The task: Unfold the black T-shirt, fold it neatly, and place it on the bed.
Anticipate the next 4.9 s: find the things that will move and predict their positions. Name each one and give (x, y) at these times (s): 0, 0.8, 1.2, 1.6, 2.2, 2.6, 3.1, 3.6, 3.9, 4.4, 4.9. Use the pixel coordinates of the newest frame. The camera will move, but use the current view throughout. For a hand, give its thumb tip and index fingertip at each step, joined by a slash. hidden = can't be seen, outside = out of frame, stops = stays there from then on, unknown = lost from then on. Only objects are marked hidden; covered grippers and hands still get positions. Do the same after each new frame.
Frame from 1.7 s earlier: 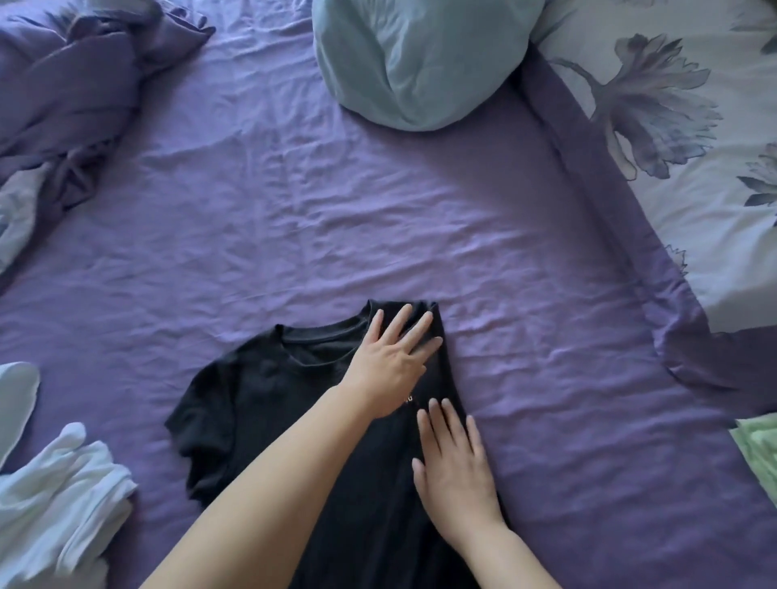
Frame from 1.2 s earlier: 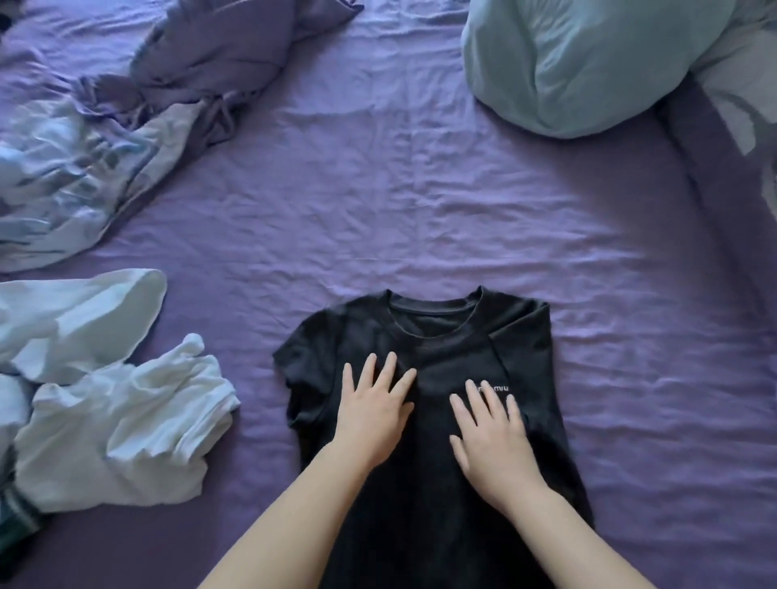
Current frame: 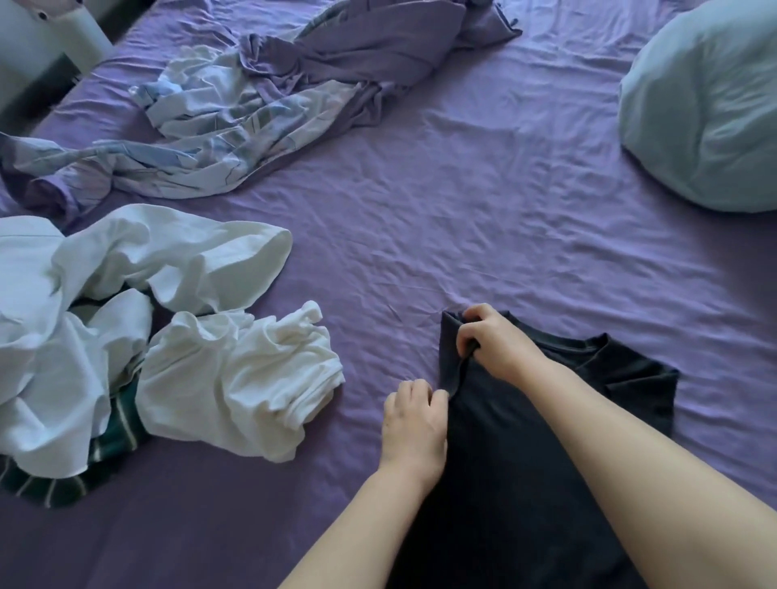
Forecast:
black T-shirt: (522, 498) (525, 506) (544, 518) (537, 527) (543, 537) (547, 543) (580, 523) (563, 453) (571, 443) (566, 429) (567, 418)
left hand: (429, 457)/(437, 419) (485, 425)/(486, 347) (498, 464)/(509, 411) outside outside outside (442, 503)/(459, 472) (449, 414)/(466, 396) (482, 353)/(465, 383) (450, 315)/(443, 339) (560, 415)/(563, 405)
right hand: (479, 350)/(460, 356) (514, 421)/(508, 398) (521, 527)/(526, 465) outside outside outside outside (683, 494)/(642, 442) (677, 432)/(674, 430) (691, 392)/(696, 416) (601, 391)/(588, 376)

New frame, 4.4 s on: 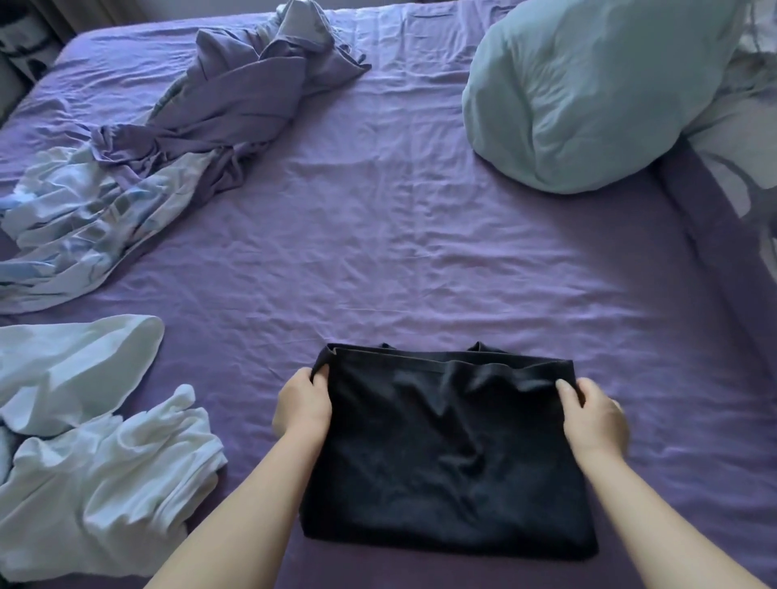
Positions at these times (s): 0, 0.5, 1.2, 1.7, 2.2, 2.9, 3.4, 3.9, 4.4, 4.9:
black T-shirt: (449, 449) (451, 437) (434, 441) (435, 447) (382, 450) (378, 449) (381, 447) (417, 483) outside outside
left hand: (319, 362)/(320, 387) (442, 436)/(452, 421) (543, 541)/(539, 495) (574, 529)/(564, 528) (352, 548)/(398, 473) (374, 475)/(374, 443) (358, 467)/(304, 431) (341, 520)/(341, 491) outside/(564, 479) outside
right hand: (561, 379)/(571, 401) (472, 403)/(470, 386) (519, 369)/(512, 335) (529, 379)/(523, 358) (417, 347)/(417, 324) (351, 391)/(344, 351) (375, 368)/(383, 343) (467, 421)/(486, 424) outside outside

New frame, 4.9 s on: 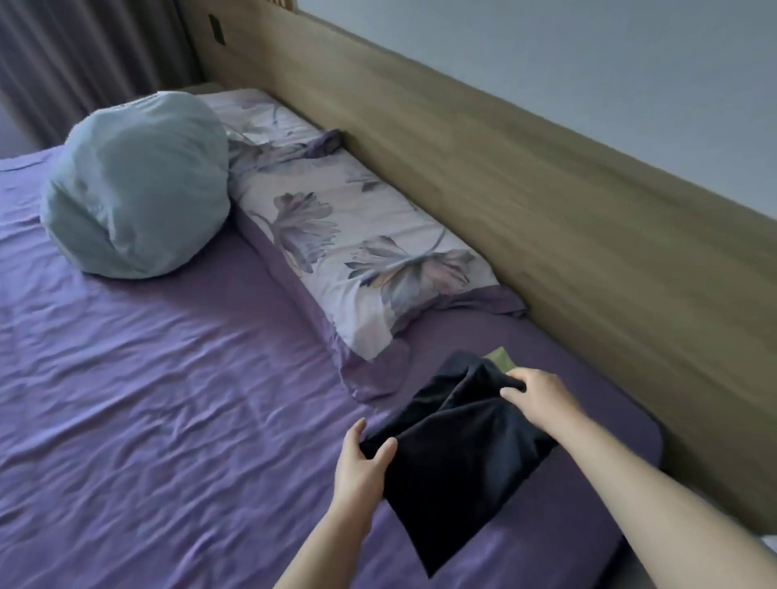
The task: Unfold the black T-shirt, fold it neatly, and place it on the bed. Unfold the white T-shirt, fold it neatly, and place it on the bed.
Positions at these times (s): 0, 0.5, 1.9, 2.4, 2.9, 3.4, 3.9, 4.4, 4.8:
black T-shirt: (459, 455) (483, 421) hidden hidden hidden hidden hidden hidden hidden
left hand: (394, 439)/(366, 414) (464, 436)/(455, 400) outside outside outside outside unknown
right hand: (502, 384)/(502, 377) (497, 391)/(498, 376) outside outside outside unknown

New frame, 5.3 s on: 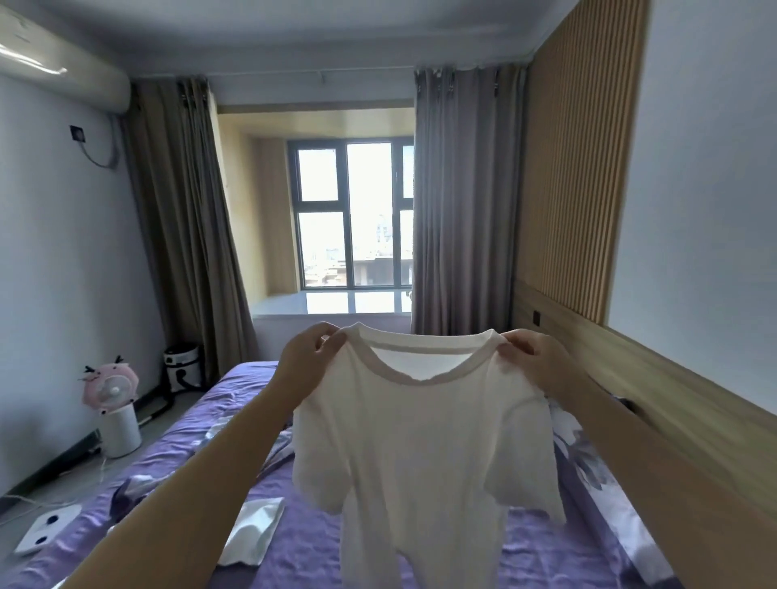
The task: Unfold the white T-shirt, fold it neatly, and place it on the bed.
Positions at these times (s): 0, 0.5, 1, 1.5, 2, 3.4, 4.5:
white T-shirt: (425, 461) (378, 500) outside outside outside outside outside
left hand: (343, 331)/(344, 341) (311, 340)/(291, 351) (314, 532)/(300, 532) (387, 502)/(369, 511) (388, 528)/(388, 529) (437, 582)/(433, 573) (496, 566)/(505, 560)
right hand: (500, 345)/(491, 345) (510, 371)/(504, 353) (469, 561)/(463, 535) (457, 503)/(458, 493) (488, 548)/(477, 529) (453, 571)/(453, 556) (544, 576)/(540, 567)

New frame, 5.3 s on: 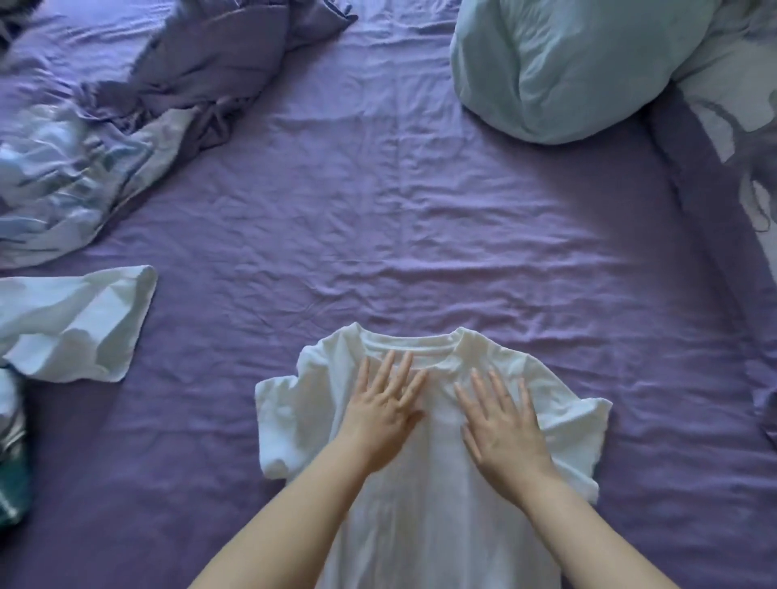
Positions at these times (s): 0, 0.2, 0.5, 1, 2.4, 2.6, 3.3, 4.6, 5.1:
white T-shirt: (437, 510) (388, 516) (383, 505) (356, 499) (394, 556) (389, 531) (372, 555) (413, 554) (430, 562)
left hand: (418, 413)/(415, 378) (309, 390)/(301, 343) (302, 389)/(296, 352) (244, 376)/(221, 389) (219, 570)/(218, 576) outside outside outside outside
right hand: (467, 423)/(464, 385) (385, 424)/(372, 385) (318, 362)/(279, 331) (293, 346)/(297, 338) (272, 498)/(256, 497) (267, 547)/(249, 556) outside outside outside

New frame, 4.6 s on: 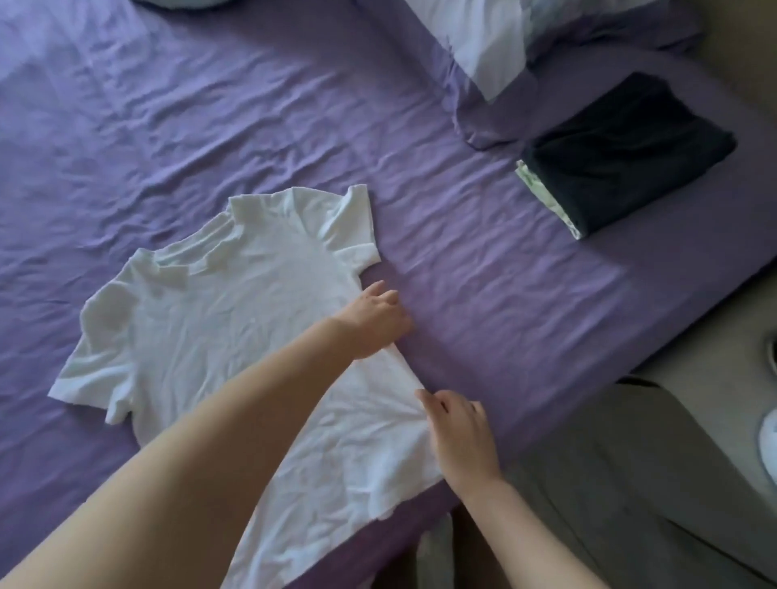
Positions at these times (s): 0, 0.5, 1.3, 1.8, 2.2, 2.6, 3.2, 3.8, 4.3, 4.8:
white T-shirt: (261, 364) (277, 361) (265, 357) (255, 350) (256, 355) (264, 358) (241, 362) (217, 378) (249, 372) (277, 386)
left hand: (361, 349)/(376, 340) (396, 343)/(403, 347) (372, 274)/(373, 269) (324, 277)/(305, 259) (346, 300)/(334, 297) (231, 333)/(232, 309) (75, 367)/(59, 348) (100, 335)/(120, 319) (195, 356)/(166, 319) (281, 462)/(251, 427)
right hand: (438, 436)/(424, 402) (462, 445)/(450, 404) (351, 195)/(347, 170) (284, 201)/(276, 182) (292, 249)/(272, 227) (253, 279)/(280, 266) (121, 434)/(145, 407) (150, 303)/(135, 278) (186, 361)/(205, 315) (340, 427)/(333, 397)

